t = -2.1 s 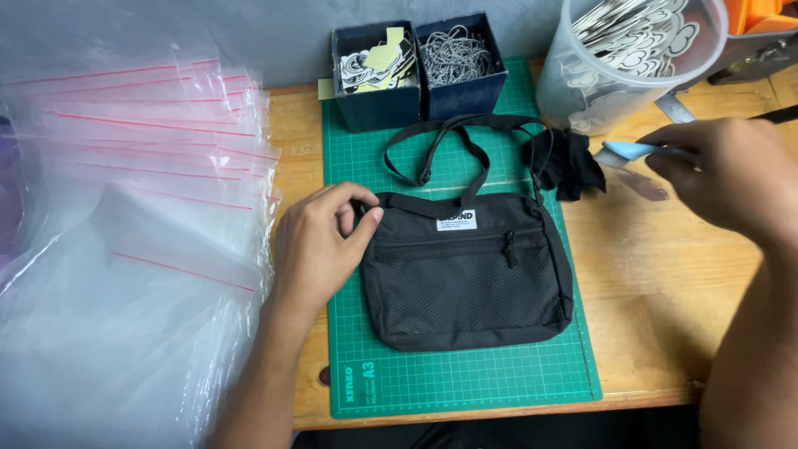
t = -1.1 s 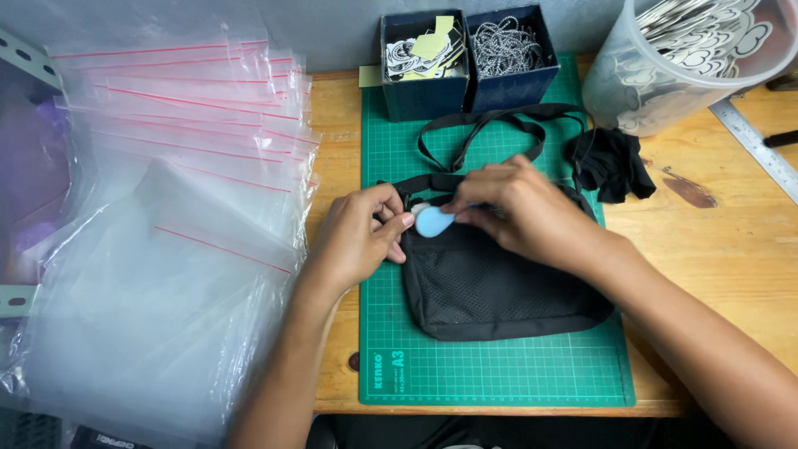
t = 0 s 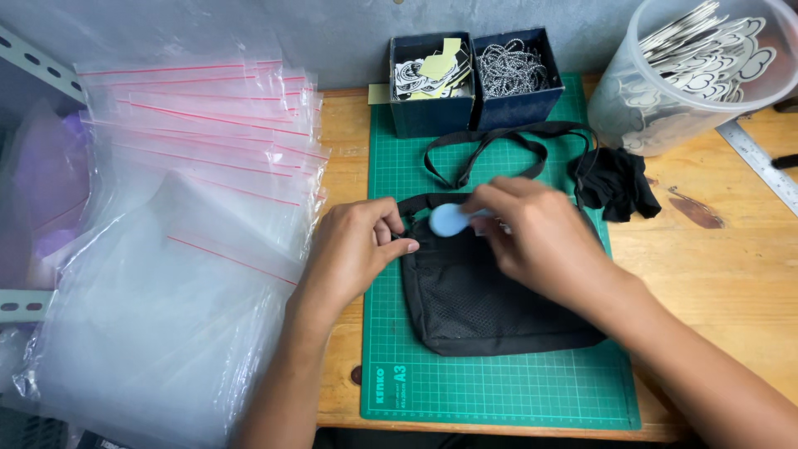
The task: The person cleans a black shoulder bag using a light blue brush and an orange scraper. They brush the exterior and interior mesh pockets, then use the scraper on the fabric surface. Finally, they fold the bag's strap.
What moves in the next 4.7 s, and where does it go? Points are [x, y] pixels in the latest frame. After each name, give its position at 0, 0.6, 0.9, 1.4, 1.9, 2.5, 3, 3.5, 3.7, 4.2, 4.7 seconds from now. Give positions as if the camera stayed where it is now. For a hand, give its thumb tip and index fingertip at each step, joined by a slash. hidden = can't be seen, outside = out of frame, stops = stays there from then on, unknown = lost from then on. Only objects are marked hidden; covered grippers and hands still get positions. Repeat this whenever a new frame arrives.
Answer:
black shoulder bag: [499, 281] [504, 281] [508, 278] [509, 279] [505, 282] [515, 285] [514, 285] [515, 285] [515, 285] [511, 282] [468, 266]
light blue brush: [475, 215] [470, 224] [493, 209] [523, 213] [485, 230] [491, 213] [478, 214] [524, 222] [500, 231] [524, 222] [564, 179]
left hand: [410, 249]/[400, 236] [404, 240]/[404, 230] [411, 238]/[406, 232] [409, 234]/[404, 240] [411, 241]/[412, 229] [415, 240]/[424, 228] [416, 244]/[424, 229] [423, 237]/[418, 234] [423, 235]/[416, 234] [440, 249]/[443, 226] [449, 263]/[459, 233]
right hand: [477, 223]/[472, 222] [463, 224]/[465, 229] [494, 208]/[494, 219] [533, 217]/[519, 222] [482, 232]/[476, 235] [488, 213]/[488, 220] [475, 218]/[477, 218] [533, 227]/[514, 226] [512, 231]/[500, 239] [540, 223]/[520, 226] [576, 171]/[578, 189]

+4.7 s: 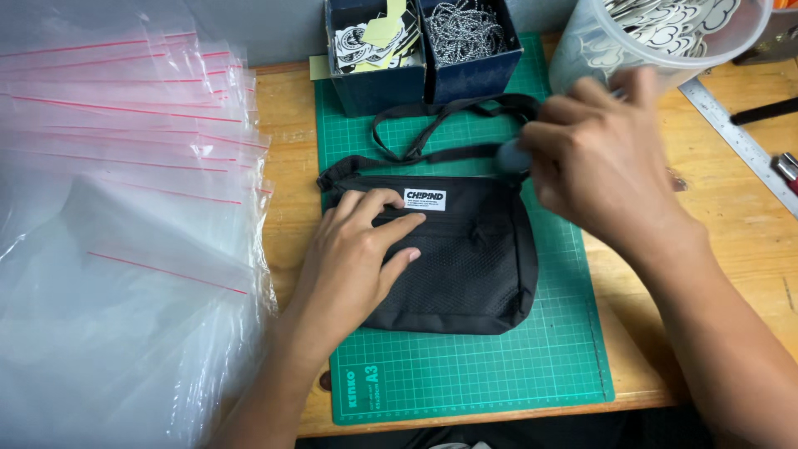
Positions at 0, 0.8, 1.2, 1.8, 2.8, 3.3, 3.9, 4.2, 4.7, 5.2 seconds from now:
black shoulder bag: [435, 253] [439, 260] [441, 259] [447, 240] [451, 227] [442, 232] [465, 208] [467, 212] [465, 208] [461, 211]
light blue brush: [530, 151] [542, 178] [540, 184] [507, 162] [398, 292] [447, 257] [440, 257] [421, 223] [418, 194] [463, 148]
left hand: [414, 252]/[423, 219] [427, 265]/[431, 225] [427, 264]/[430, 222] [354, 181]/[339, 161] [353, 188]/[328, 190] [354, 185]/[328, 184] [382, 239]/[350, 162] [375, 238]/[350, 159] [375, 238]/[367, 216] [375, 236]/[371, 194]
right hand: [543, 142]/[545, 162] [530, 188]/[529, 203] [532, 197]/[524, 208] [521, 171]/[499, 160] [408, 286]/[383, 296] [472, 256]/[437, 260] [453, 244]/[433, 244] [428, 222]/[412, 221] [433, 194]/[413, 193] [493, 160]/[462, 150]

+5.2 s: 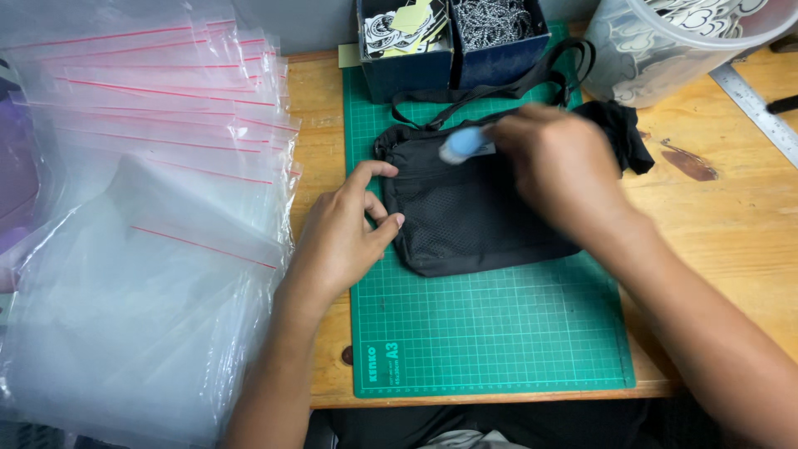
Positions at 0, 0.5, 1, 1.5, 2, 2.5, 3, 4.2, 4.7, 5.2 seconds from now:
black shoulder bag: [484, 197] [486, 196] [481, 193] [485, 200] [483, 203] [476, 201] [464, 206] [443, 209] [442, 208] [436, 209]
light blue brush: [487, 136] [526, 121] [510, 154] [440, 205] [438, 242] [473, 184] [543, 144] [575, 179] [565, 150] [545, 154]
left hand: [399, 220]/[397, 179] [390, 211]/[401, 172] [390, 204]/[372, 176] [378, 202]/[383, 198] [376, 199]/[379, 195] [403, 230]/[396, 178] [429, 250]/[418, 168] [435, 272]/[425, 178] [431, 272]/[426, 177] [423, 274]/[419, 179]
right hand: [517, 147]/[486, 138] [550, 124]/[536, 127] [530, 155]/[518, 159] [446, 206]/[440, 208] [440, 237]/[432, 245] [493, 182]/[470, 183] [573, 141]/[540, 142] [569, 190]/[572, 187] [558, 151]/[573, 152] [536, 155]/[541, 156]

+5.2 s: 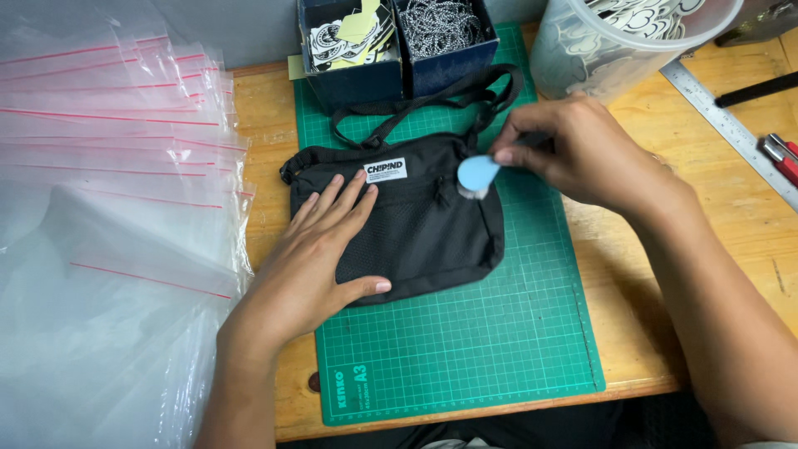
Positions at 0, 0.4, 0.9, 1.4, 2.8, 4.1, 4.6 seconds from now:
black shoulder bag: [398, 220] [394, 217] [396, 216] [396, 217] [384, 237] stops
light blue brush: [504, 157] [506, 227] [502, 185] [505, 143] [509, 150] [447, 203] [459, 192]
left hand: [390, 288]/[378, 189] [390, 282]/[375, 184] [392, 282]/[376, 184] [391, 282]/[375, 184] [392, 259]/[403, 205] [433, 255]/[397, 197] [461, 290]/[461, 241]
right hand: [495, 159]/[499, 160] [504, 229]/[501, 234] [494, 185]/[499, 192] [502, 147]/[506, 143] [498, 189]/[494, 150] [467, 199]/[438, 202] [467, 203]/[449, 204]

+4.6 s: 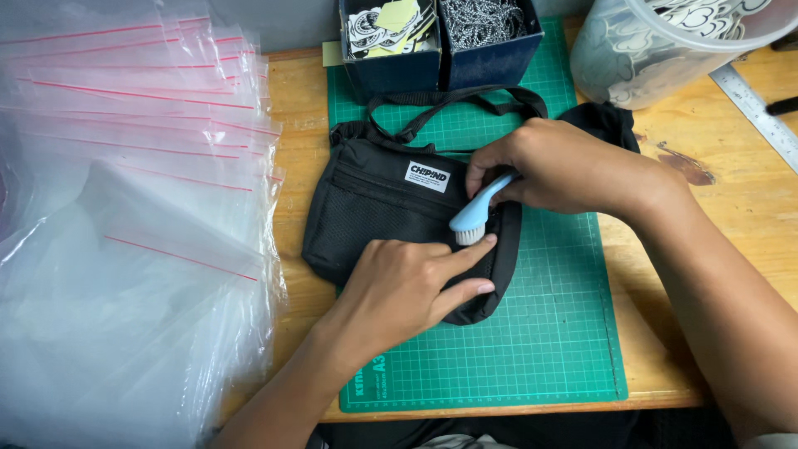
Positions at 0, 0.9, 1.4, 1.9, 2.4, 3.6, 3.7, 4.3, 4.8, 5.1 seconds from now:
black shoulder bag: [414, 228] [419, 237] [418, 240] [422, 246] [428, 243] [432, 249] [434, 250] [436, 253] stops
light blue brush: [491, 191] [487, 205] [519, 172] [458, 243] [519, 206] [521, 213] [504, 245] [516, 231] [490, 278] [491, 278]
left hand: [489, 290]/[492, 240] [414, 230]/[404, 181] [445, 220]/[450, 223] [448, 210]/[445, 205] [457, 209]/[462, 205] [460, 212]/[461, 215] [459, 213]/[460, 215] [462, 216]/[463, 221] [469, 224]/[466, 225] [468, 223]/[465, 223]
right hand: [499, 202]/[480, 202] [492, 218]/[488, 211] [531, 182]/[500, 165] [464, 237]/[467, 243] [520, 187]/[496, 182] [545, 200]/[521, 203] [521, 239]/[498, 240] [531, 216]/[510, 223] [498, 261]/[495, 273] [503, 262]/[494, 271]

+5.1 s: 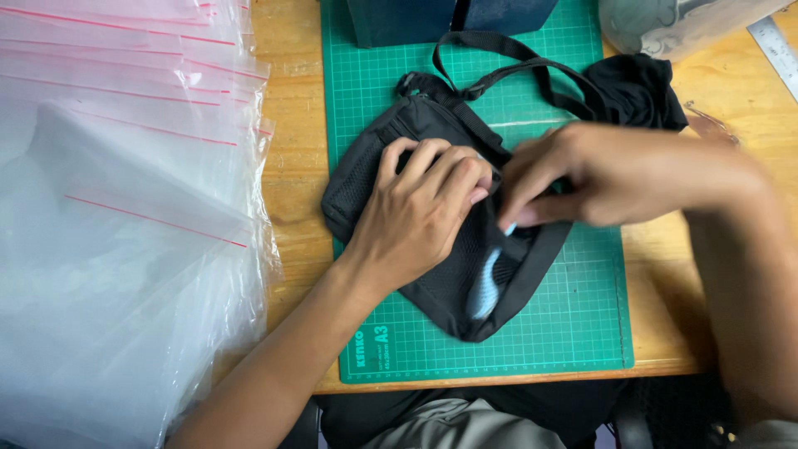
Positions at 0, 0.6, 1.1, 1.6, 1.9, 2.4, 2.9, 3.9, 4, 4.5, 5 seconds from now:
black shoulder bag: [446, 220] [397, 187] [397, 187] [398, 188] [397, 191] [397, 191] [397, 191] [401, 188] [405, 188] [403, 188] [427, 182]
light blue brush: [501, 244] [516, 165] [541, 192] [511, 169] [545, 156] [522, 277] [531, 211] [548, 145] [534, 210] [542, 121] [527, 130]
left hand: [481, 183]/[477, 184] [432, 155]/[408, 142] [468, 238]/[457, 135] [477, 252]/[458, 137] [472, 296]/[458, 135] [460, 215]/[457, 140] [456, 301]/[454, 138] [472, 250]/[461, 135] [484, 241]/[463, 135] [483, 159]/[476, 149] [425, 161]/[409, 157]
right hand: [516, 227]/[503, 237] [557, 154]/[528, 153] [549, 188]/[541, 190] [516, 165]/[524, 167] [562, 142]/[571, 173] [513, 265]/[534, 282] [537, 195]/[546, 207] [564, 133]/[586, 154] [536, 205]/[559, 223] [525, 153]/[555, 157] [540, 151]/[539, 144]

